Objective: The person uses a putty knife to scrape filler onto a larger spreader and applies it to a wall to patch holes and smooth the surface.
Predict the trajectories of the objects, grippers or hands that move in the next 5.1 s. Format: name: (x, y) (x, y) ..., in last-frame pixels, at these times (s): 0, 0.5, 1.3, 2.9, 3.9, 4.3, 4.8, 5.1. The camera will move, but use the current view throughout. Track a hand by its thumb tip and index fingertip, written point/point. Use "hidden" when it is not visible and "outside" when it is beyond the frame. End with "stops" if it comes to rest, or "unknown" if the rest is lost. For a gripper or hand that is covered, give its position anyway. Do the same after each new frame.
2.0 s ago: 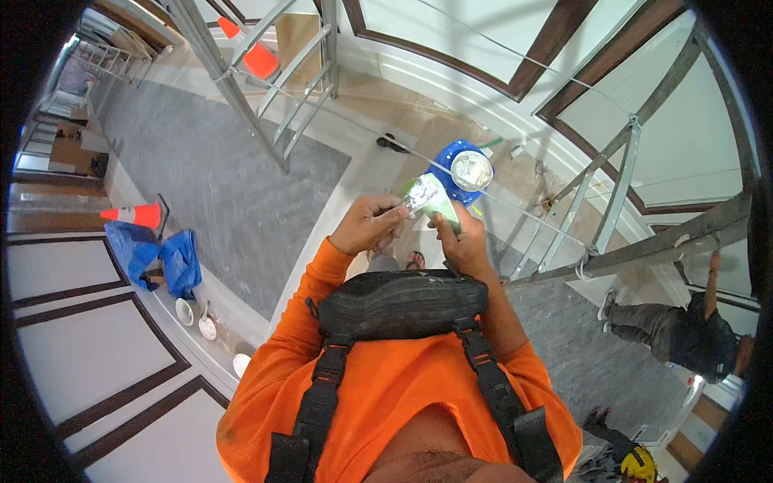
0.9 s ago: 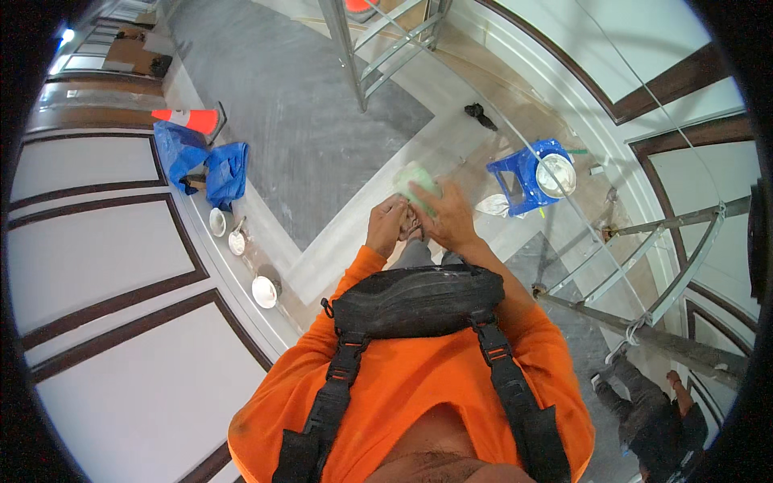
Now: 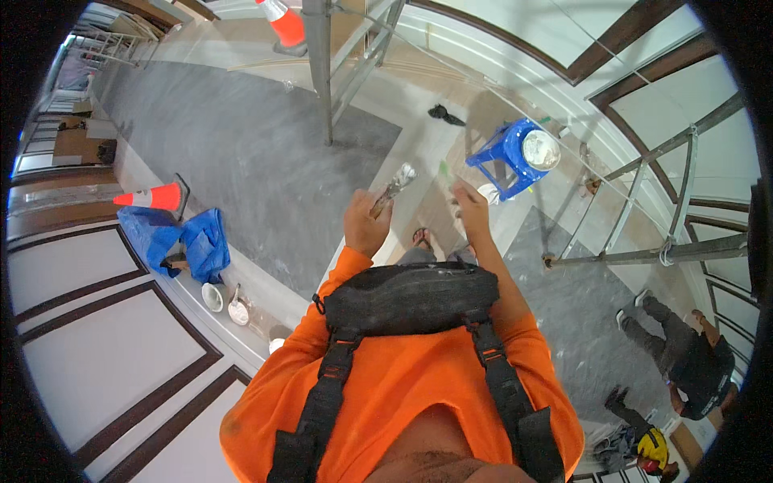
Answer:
metal putty knife: (393, 190) (398, 185) (409, 191) (406, 175) (413, 175) (407, 169) stops
green plastic spreader: (448, 176) (444, 189) (441, 179) (431, 181) (438, 178) (433, 187) (441, 183) (444, 180)
left hand: (390, 206)/(386, 189) (387, 193)/(397, 193) (410, 199)/(414, 188) (407, 193)/(411, 177) (404, 195)/(413, 178) (399, 191)/(410, 172) stops
right hand: (455, 188)/(452, 181) (457, 183)/(446, 177) (454, 179)/(432, 181) (442, 176)/(425, 186) (451, 177)/(432, 185) (445, 187)/(428, 195) (453, 183)/(435, 190) (458, 178)/(438, 180)

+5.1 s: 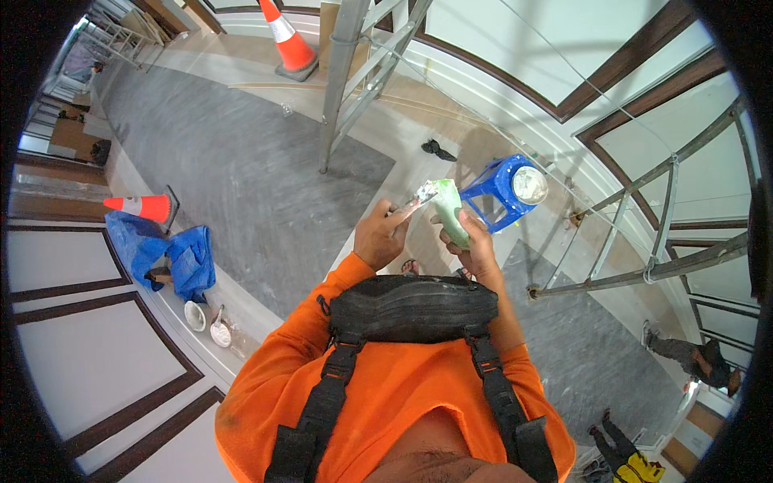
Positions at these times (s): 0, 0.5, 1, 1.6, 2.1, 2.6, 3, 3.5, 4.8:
metal putty knife: (415, 202) (417, 202) (419, 198) (397, 196) (398, 223) (397, 215) (400, 213) (390, 207) (457, 216)
green plastic spreader: (449, 210) (447, 211) (439, 216) (461, 204) (425, 218) (470, 184) (462, 208) (437, 226) (529, 272)
left hand: (407, 220)/(418, 202) (410, 220)/(419, 204) (412, 217)/(419, 202) (392, 214)/(388, 197) (408, 228)/(401, 218) (399, 232)/(392, 227) (400, 236)/(397, 231) (388, 221)/(388, 216) (466, 230)/(456, 236)
right hand: (464, 208)/(443, 210) (452, 215)/(439, 211) (443, 223)/(438, 218) (465, 221)/(458, 212) (422, 238)/(433, 215) (474, 202)/(468, 182) (441, 228)/(442, 216) (459, 243)/(450, 214) (524, 284)/(521, 287)

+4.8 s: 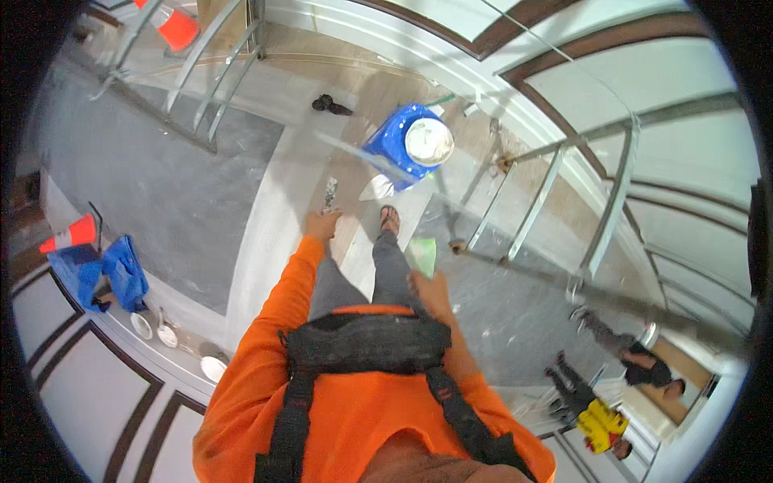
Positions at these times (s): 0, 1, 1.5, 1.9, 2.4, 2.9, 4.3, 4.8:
metal putty knife: (330, 196) (338, 231) (371, 340) (409, 361) (495, 316) (578, 287) (616, 212) (607, 212)
green plastic spreader: (423, 256) (452, 265) (458, 300) (482, 323) (577, 285) (626, 256) (640, 172) (642, 170)
white bowl of filler: (429, 141) (360, 220) (389, 334) (441, 351) (539, 304) (624, 281) (670, 198) (665, 194)
left hand: (342, 211)/(334, 218) (361, 232)/(345, 238) (385, 332)/(379, 332) (430, 352)/(424, 350) (509, 313)/(506, 310) (586, 287)/(581, 277) (626, 215)/(617, 201) (618, 209)/(609, 200)
right hand: (415, 271)/(413, 274) (446, 285)/(456, 256) (464, 304)/(461, 306) (496, 323)/(490, 311) (586, 283)/(583, 281) (633, 258)/(632, 249) (640, 177)/(647, 163) (645, 175)/(649, 161)

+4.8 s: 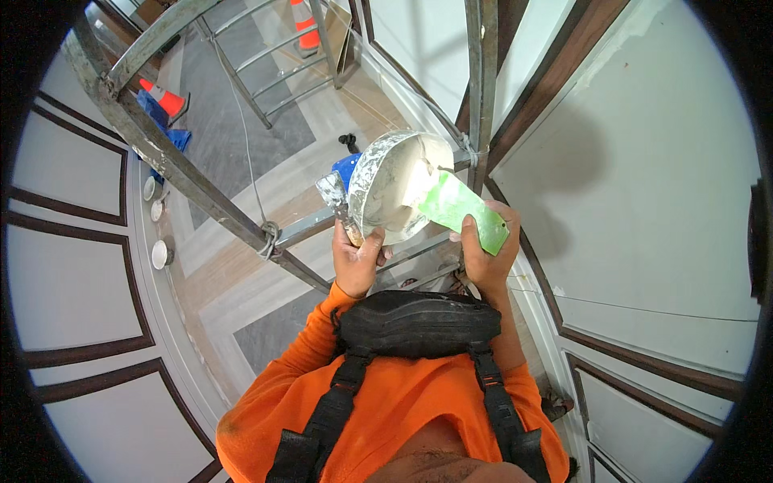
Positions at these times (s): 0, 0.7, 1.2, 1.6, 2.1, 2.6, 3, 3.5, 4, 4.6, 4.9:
metal putty knife: (339, 205) (348, 207) (280, 168) (271, 118) (284, 112) hidden hidden hidden hidden hidden hidden
green plastic spreader: (461, 211) (443, 206) (530, 211) (539, 238) (572, 204) (583, 111) (579, 103) (579, 99) stops
white bowl of filler: (399, 186) (402, 186) (332, 133) (322, 83) (327, 83) (318, 96) (327, 95) (329, 98) stops
left hand: (380, 230)/(366, 209) (386, 230)/(374, 208) (311, 177)/(311, 169) (300, 121)/(305, 116) (308, 110)/(310, 108) (295, 124)/(300, 123) (298, 126)/(307, 124) (296, 129)/(304, 127) stops
right hand: (469, 222)/(485, 206) (448, 216)/(465, 198) (540, 231)/(539, 220) (536, 243)/(535, 223) (598, 204)/(571, 186) (582, 131)/(581, 107) (580, 120)/(579, 102) (582, 116)/(579, 99) stops

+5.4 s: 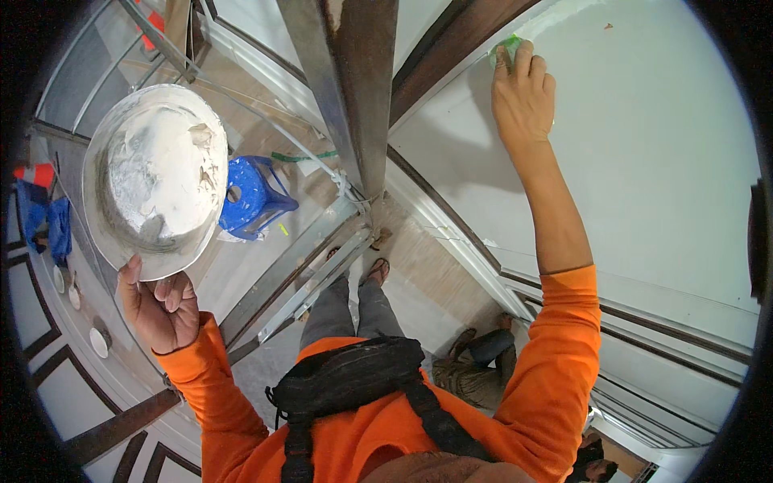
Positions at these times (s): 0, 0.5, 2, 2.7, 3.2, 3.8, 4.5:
green plastic spreader: (508, 50) (521, 64) (504, 64) (507, 68) (500, 62) (493, 89) (488, 134)
white bowl of filler: (156, 181) (160, 180) (168, 182) (174, 178) (177, 179) (180, 181) (197, 188)
left hand: (134, 267)/(135, 259) (136, 268)/(138, 256) (145, 265)/(143, 253) (147, 262)/(147, 253) (149, 261)/(148, 257) (152, 264)/(154, 246) (172, 264)/(183, 250)
right hand: (507, 78)/(506, 50) (516, 91)/(517, 60) (504, 84)/(502, 61) (510, 92)/(505, 65) (500, 83)/(497, 59) (493, 108)/(490, 82) (488, 159)/(487, 134)

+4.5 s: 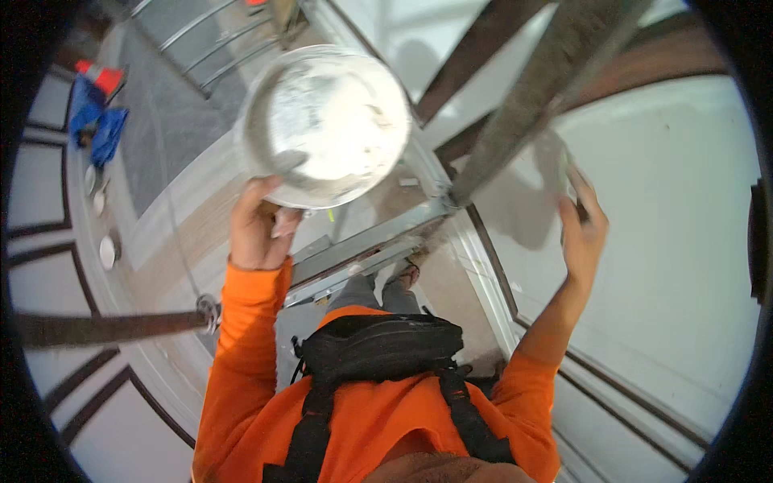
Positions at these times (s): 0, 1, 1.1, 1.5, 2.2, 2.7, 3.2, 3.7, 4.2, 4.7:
metal putty knife: hidden (261, 194) (264, 196) (279, 211) (286, 216) (228, 186) (228, 159) (226, 161) (232, 160) (236, 158)
green plastic spreader: (566, 175) (425, 226) (424, 222) (429, 221) (421, 226) (566, 206) (598, 124) (597, 117) (600, 114) (589, 128)
white bowl of filler: (324, 127) (348, 158) (352, 158) (365, 178) (373, 181) (296, 137) (311, 151) (310, 153) (319, 154) (326, 154)
left hand: (269, 182)/(282, 175) (316, 220)/(297, 201) (319, 222)/(301, 203) (333, 240)/(315, 214) (340, 243)/(321, 215) (264, 192)/(263, 182) (268, 199)/(273, 183) (266, 203)/(275, 192) (272, 201)/(279, 187) (278, 202)/(283, 183)
right hand: (563, 194)/(564, 176) (440, 202)/(413, 207) (439, 200)/(413, 208) (440, 198)/(418, 212) (429, 205)/(410, 216) (581, 203)/(568, 188) (593, 145)/(600, 126) (596, 139)/(597, 119) (594, 138)/(595, 117) (583, 151)/(589, 127)

